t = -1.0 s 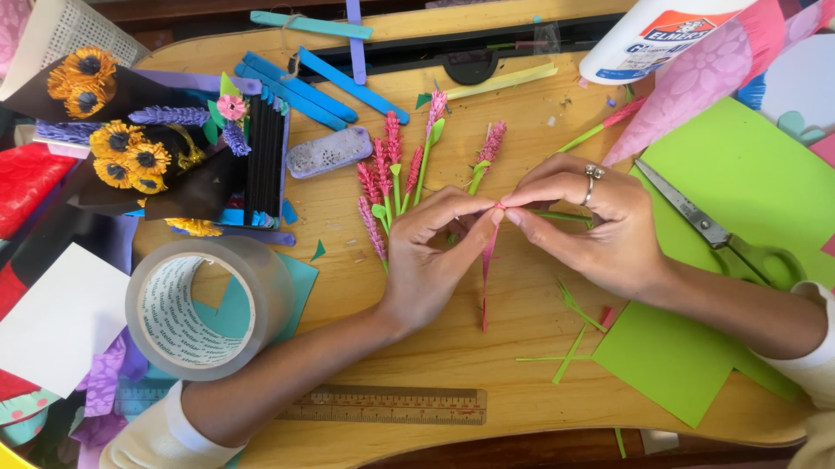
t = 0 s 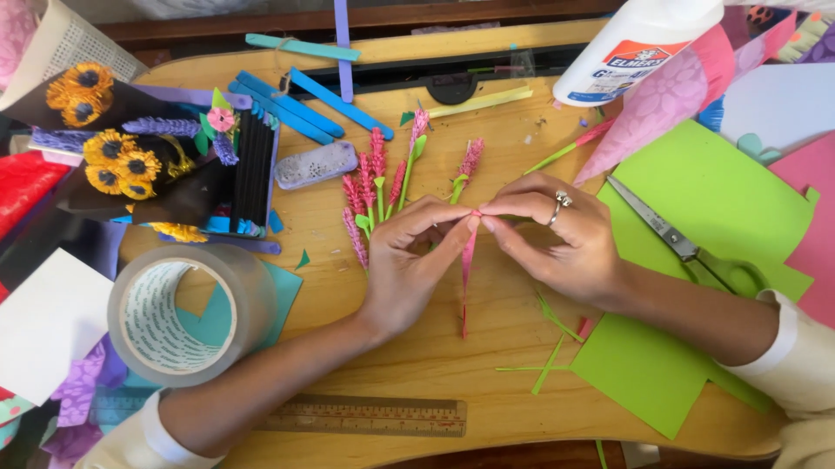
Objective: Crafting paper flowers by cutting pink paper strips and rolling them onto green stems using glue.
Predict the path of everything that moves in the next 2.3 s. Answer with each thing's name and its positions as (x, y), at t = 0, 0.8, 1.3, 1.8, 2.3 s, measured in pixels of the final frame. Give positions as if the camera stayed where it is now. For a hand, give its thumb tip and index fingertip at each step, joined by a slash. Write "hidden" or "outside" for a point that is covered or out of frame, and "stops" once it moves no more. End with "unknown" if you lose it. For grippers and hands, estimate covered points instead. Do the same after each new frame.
pink paper strip: (467, 263) (475, 274) (476, 279) (472, 282) (466, 279)
right hand: (486, 216)/(480, 207) (496, 225)/(495, 227) (496, 233)/(500, 235) (497, 230)/(494, 235) (492, 225)/(485, 234)

